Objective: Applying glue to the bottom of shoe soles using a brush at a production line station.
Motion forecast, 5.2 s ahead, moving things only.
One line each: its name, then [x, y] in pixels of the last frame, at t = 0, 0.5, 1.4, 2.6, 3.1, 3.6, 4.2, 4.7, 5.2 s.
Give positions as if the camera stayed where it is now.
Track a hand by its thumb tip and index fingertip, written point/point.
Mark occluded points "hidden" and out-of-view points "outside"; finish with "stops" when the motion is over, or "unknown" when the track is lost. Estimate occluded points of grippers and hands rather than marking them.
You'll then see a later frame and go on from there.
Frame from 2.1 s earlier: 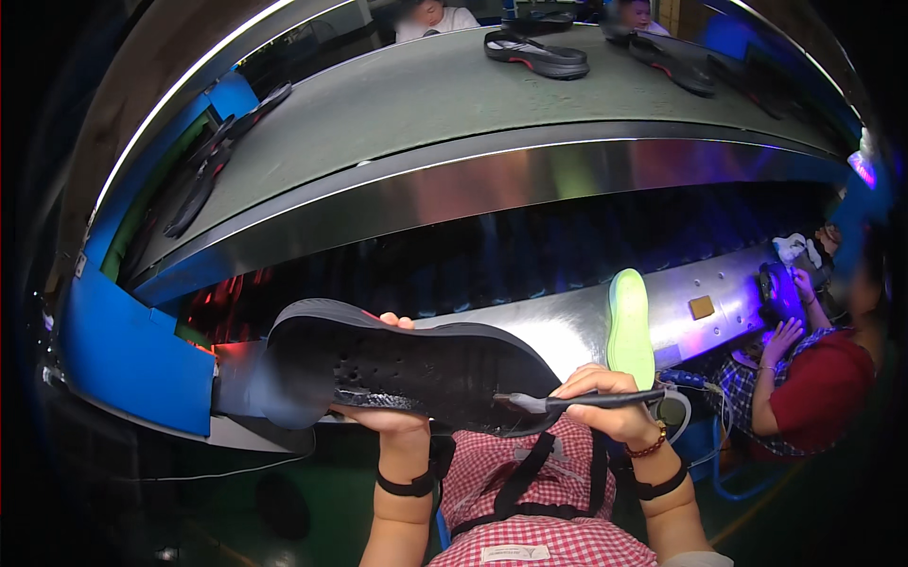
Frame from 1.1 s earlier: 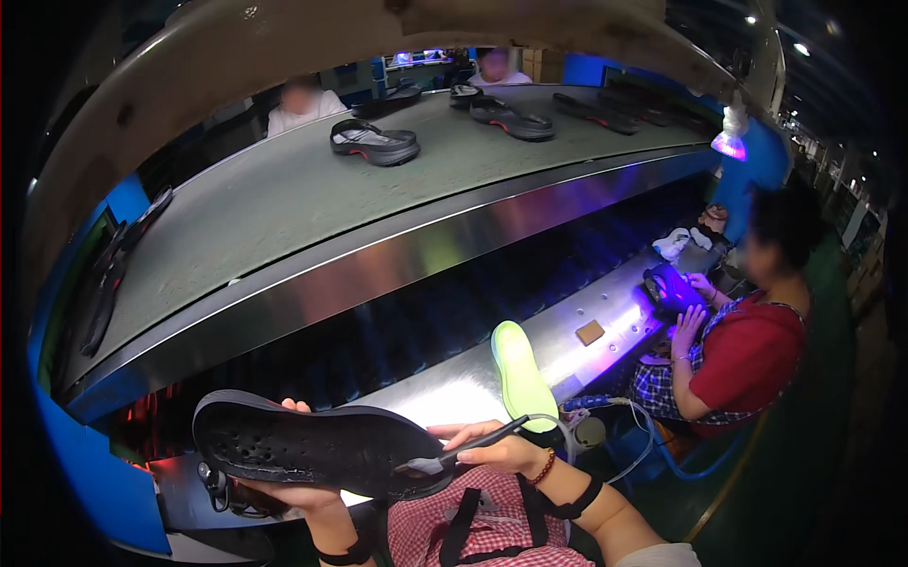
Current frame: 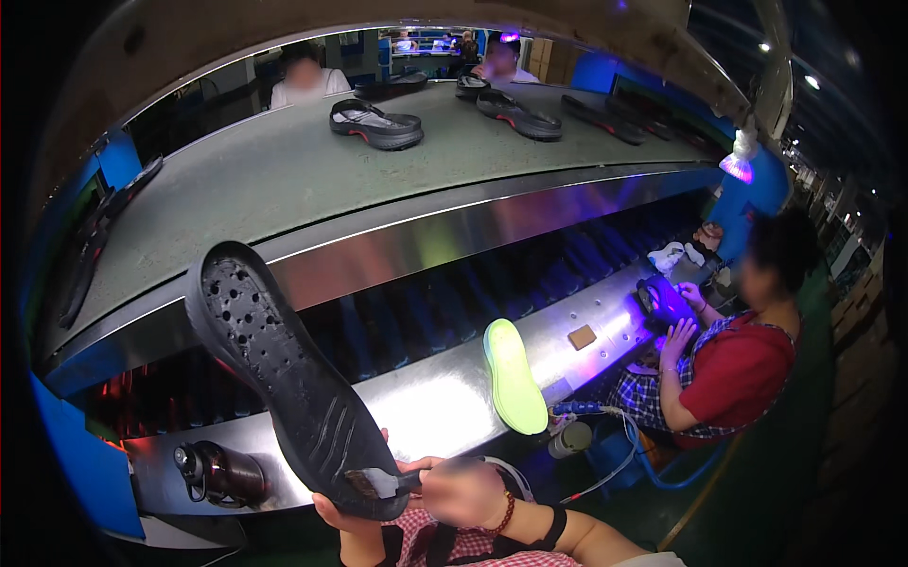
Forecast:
black shoe sole with red accent: [295, 383] [322, 378] [344, 363] [441, 424] [435, 453] [423, 462] [408, 461] [412, 418] [421, 418]
glue brush with feed tube: [409, 482] [418, 481] [439, 509] [487, 506] [486, 502] [493, 479] [502, 452] [468, 413] [455, 380]
left hand: [302, 504]/[324, 435] [303, 472]/[342, 416] [303, 459]/[361, 404] [375, 459]/[413, 447] [387, 471]/[415, 462] [372, 483]/[403, 476] [360, 496]/[385, 474] [366, 451]/[405, 439] [395, 454]/[421, 437]
right hand: [425, 474]/[405, 468] [418, 491]/[406, 476] [433, 514]/[416, 499] [485, 515]/[457, 516] [494, 504]/[465, 511] [509, 485]/[479, 494] [513, 460]/[491, 460] [463, 424]/[450, 416] [448, 388]/[451, 369]

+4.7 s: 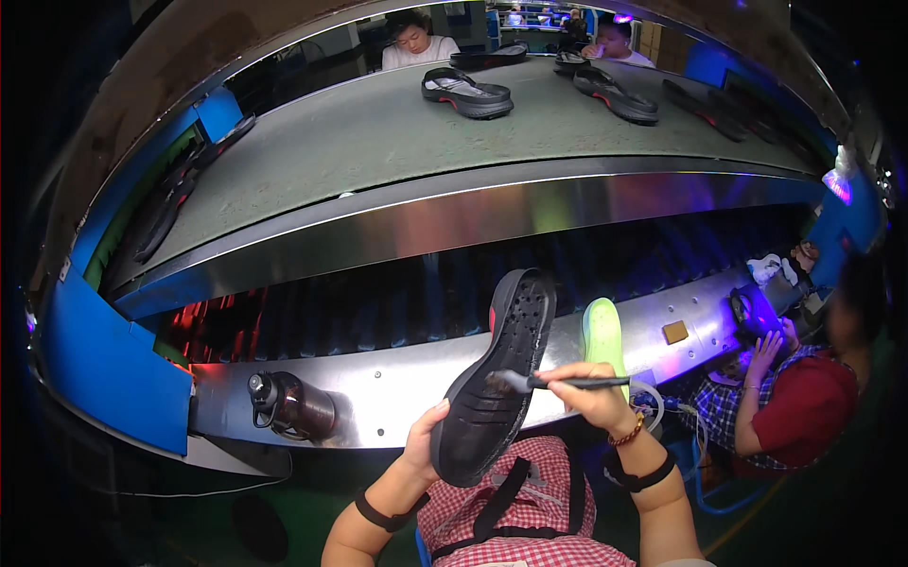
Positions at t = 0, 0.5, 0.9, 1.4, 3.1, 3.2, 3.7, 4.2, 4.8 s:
black shoe sole with red accent: [499, 377] [508, 379] [483, 366] [319, 169] [273, 168] stops
black shoe sole with red accent: [467, 94] [467, 94] [467, 94] [467, 94] [495, 116] [506, 133] [461, 175] [506, 379] [503, 399]
glue brush with feed tube: [558, 381] [551, 346] [498, 444] [592, 400] [582, 395] [584, 395] [610, 379] [629, 376] [561, 407]
left hand: [447, 402]/[489, 397] [475, 410]/[504, 398] [444, 398]/[470, 390] [260, 226]/[308, 178] [465, 168]/[452, 162] [464, 189]/[448, 194] [423, 254]/[447, 230] [470, 418]/[523, 390] [449, 405]/[513, 394]
right hand: [550, 391]/[539, 381] [543, 353]/[549, 334] [503, 448]/[493, 429] [641, 393]/[607, 394] [610, 400]/[589, 393] [611, 400]/[590, 393] [642, 385]/[617, 377] [639, 384]/[635, 370] [557, 415]/[551, 400]

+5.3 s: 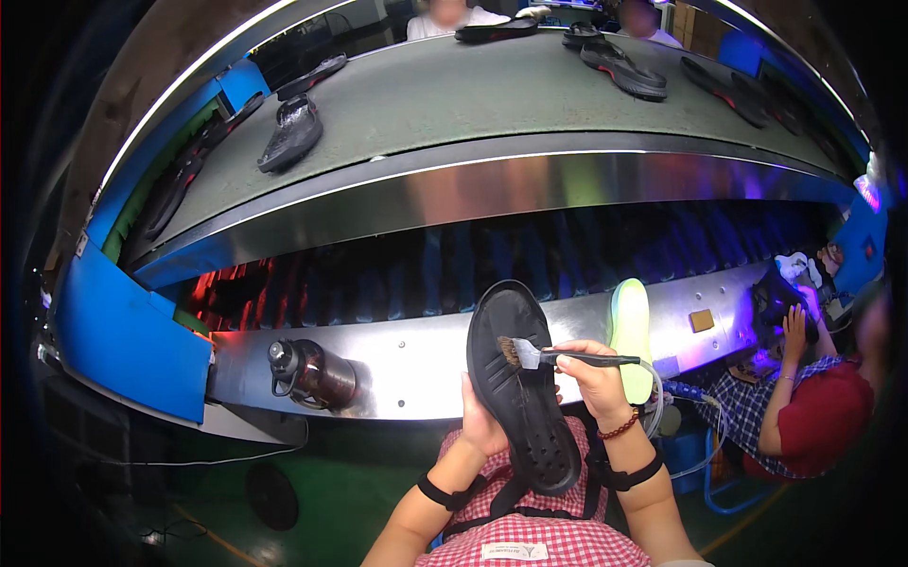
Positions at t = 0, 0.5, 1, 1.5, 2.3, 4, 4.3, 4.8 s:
black shoe sole with red accent: [522, 387] [524, 384] [486, 358] [515, 383] [454, 356] [439, 345] [450, 348] [449, 350]
glue brush with feed tube: [567, 357] [554, 335] [530, 421] [541, 409] [559, 418] [557, 429] [559, 409] [554, 417]
left hand: [459, 369]/[536, 360] [466, 369]/[535, 356] [436, 361]/[492, 340] [447, 370]/[513, 353] [389, 372]/[472, 334] [370, 366]/[435, 316] stops
right hand: [562, 361]/[555, 349] [542, 339]/[539, 325] [525, 428]/[521, 413] [529, 420]/[523, 405] [541, 437]/[535, 423] [544, 442]/[533, 424] [547, 418]/[541, 401] [540, 430]/[536, 409]

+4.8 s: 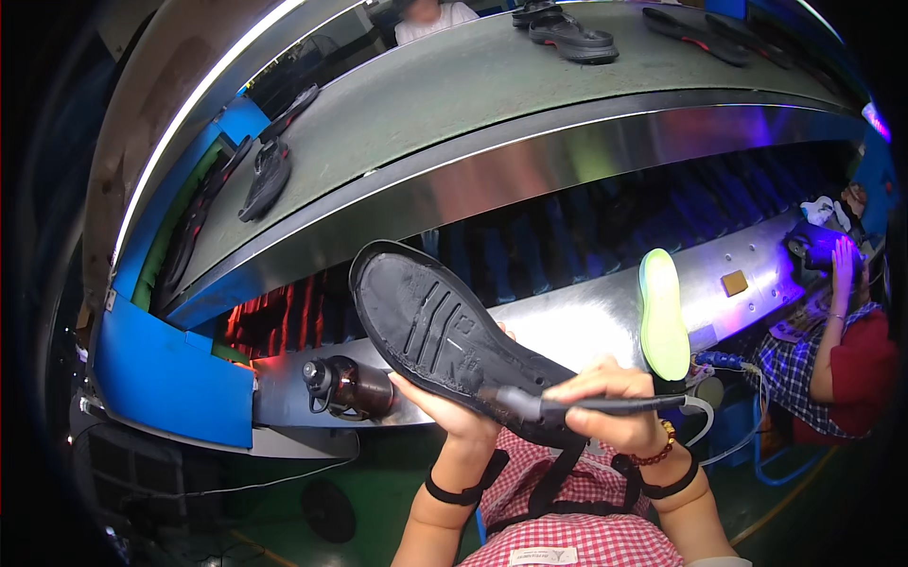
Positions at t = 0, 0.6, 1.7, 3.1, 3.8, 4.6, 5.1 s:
black shoe sole with red accent: [457, 347] [443, 349] [438, 345] [574, 377] [531, 385] [465, 386] [524, 390]
glue brush with feed tube: [579, 405] [606, 430] [612, 415] [599, 447] [622, 439] [631, 446] [576, 376]
left hand: [392, 370]/[450, 310] [375, 378]/[438, 314] [363, 377]/[445, 314] [536, 407]/[565, 374] [462, 403]/[514, 385] [457, 373]/[484, 344] [450, 359]/[524, 328]
right hand: [566, 420]/[558, 399] [591, 446]/[580, 425] [607, 442]/[595, 423] [606, 460]/[577, 458] [625, 443]/[598, 447] [615, 458]/[605, 439] [568, 382]/[559, 372]

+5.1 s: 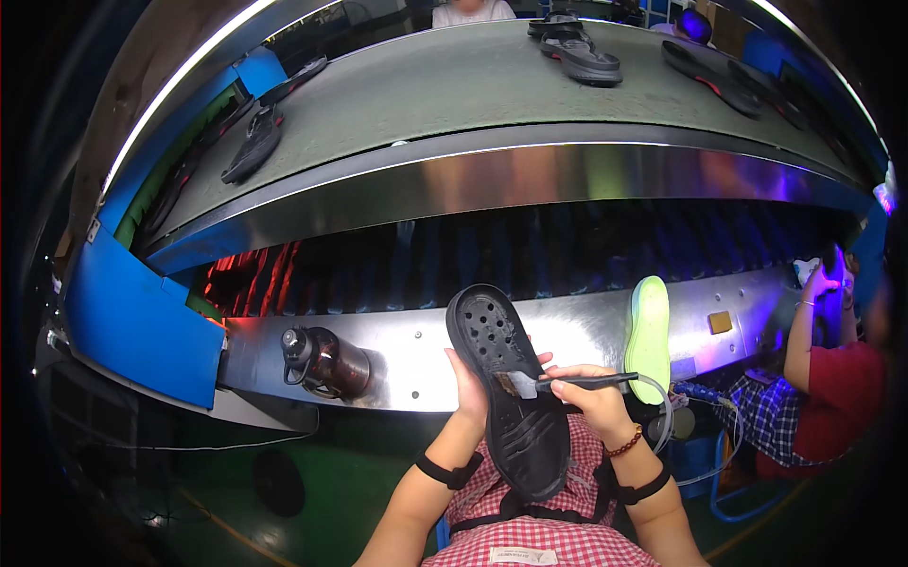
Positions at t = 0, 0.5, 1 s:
black shoe sole with red accent: [511, 390] [469, 363] [472, 367]
glue brush with feed tube: [565, 383] [543, 442] [549, 456]
left hand: [441, 349]/[519, 329] [402, 355]/[466, 322] [390, 363]/[475, 318]
right hand: [557, 388]/[549, 377] [536, 444]/[533, 433] [533, 462]/[527, 450]

